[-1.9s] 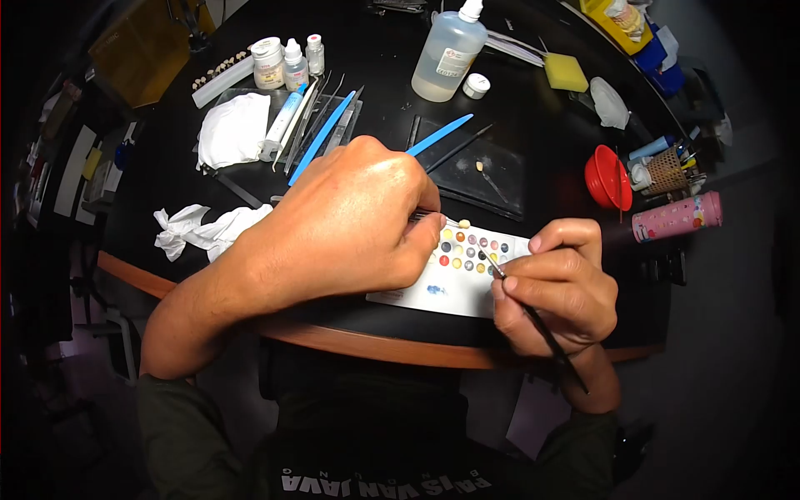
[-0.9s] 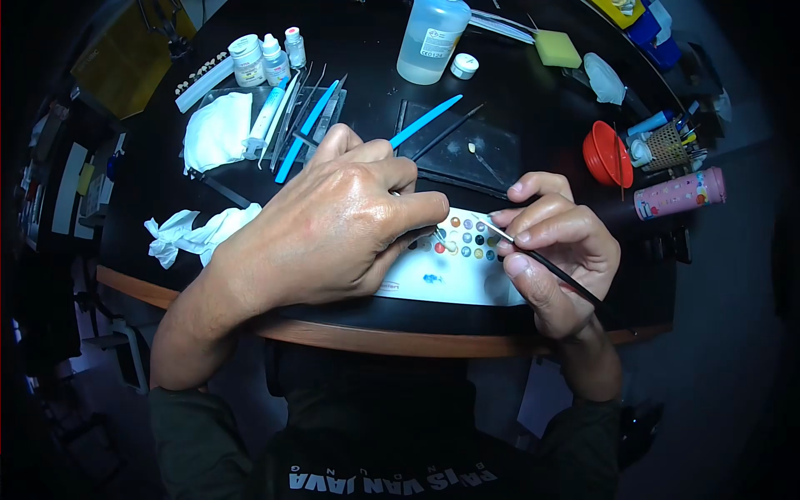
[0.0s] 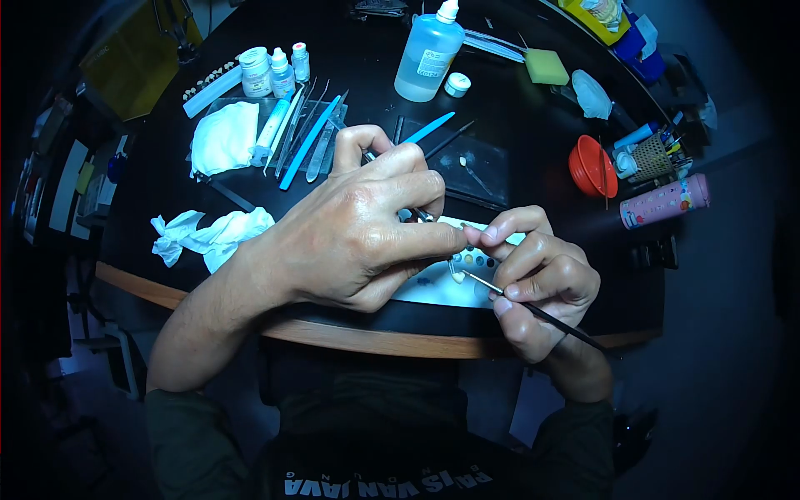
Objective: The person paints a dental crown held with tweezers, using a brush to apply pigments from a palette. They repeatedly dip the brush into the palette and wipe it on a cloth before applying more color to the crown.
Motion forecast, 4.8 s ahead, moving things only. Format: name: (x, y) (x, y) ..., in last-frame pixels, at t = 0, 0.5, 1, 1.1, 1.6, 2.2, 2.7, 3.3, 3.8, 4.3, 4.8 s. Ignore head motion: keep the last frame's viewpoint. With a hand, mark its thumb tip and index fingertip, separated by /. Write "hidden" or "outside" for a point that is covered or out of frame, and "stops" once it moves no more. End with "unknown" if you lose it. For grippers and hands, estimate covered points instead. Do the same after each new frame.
thin black paintbrush: (540, 314) (542, 319) (550, 307) (559, 275) (569, 257) (578, 250) (579, 227) (552, 261) (562, 267) (563, 268) (569, 272)
metal tweezers: (406, 203) (408, 209) (405, 208) (400, 200) (390, 188) (391, 189) (388, 184) (374, 170) (379, 177) stops
small ivory dental crown: (459, 276) (459, 281) (456, 276) (451, 267) (445, 245) (445, 244) (439, 239) (434, 224) (433, 229) stops
left hand: (425, 255)/(457, 243) (426, 261)/(450, 247) (419, 257)/(446, 243) (413, 247)/(439, 232) (402, 229)/(424, 210) (402, 227)/(424, 211) (395, 221)/(419, 206) (387, 209)/(406, 193) (393, 211)/(410, 196) stops
right hand: (498, 301)/(514, 297) (496, 303)/(513, 305) (512, 294)/(527, 293) (532, 268)/(544, 266) (521, 256)/(522, 256) (531, 247)/(536, 248) (540, 236)/(548, 243) (504, 273)/(509, 264) (517, 292)/(519, 284) (519, 291)/(520, 283) (531, 290)/(530, 283)

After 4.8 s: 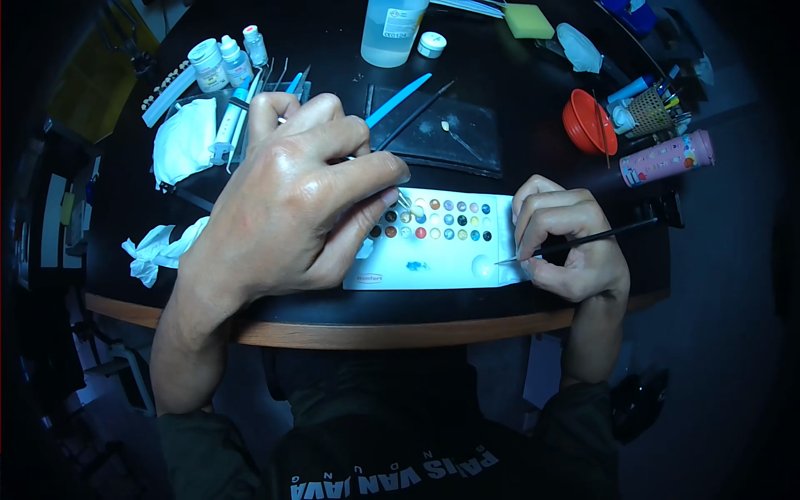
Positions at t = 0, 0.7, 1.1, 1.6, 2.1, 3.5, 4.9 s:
thin black paintbrush: (576, 242) (571, 241) (544, 263) (541, 304) (539, 310) (539, 315) (531, 315)
metal tweezers: (348, 157) (345, 163) (321, 167) (373, 190) (374, 192) (374, 194) hidden
small ivory dental crown: (416, 211) (420, 214) (405, 227) (439, 258) (447, 267) (446, 267) (440, 268)
left hand: (365, 196)/(384, 177) (370, 199)/(389, 179) (355, 204)/(369, 182) (397, 244)/(434, 221) (407, 254)/(443, 231) (408, 252)/(430, 233) (392, 260)/(420, 237)
right hand: (535, 265)/(533, 257) (523, 260)/(526, 253) (487, 260)/(496, 246) (486, 280)/(507, 280) (484, 288)/(510, 291) (483, 292)/(505, 294) (477, 290)/(499, 296)

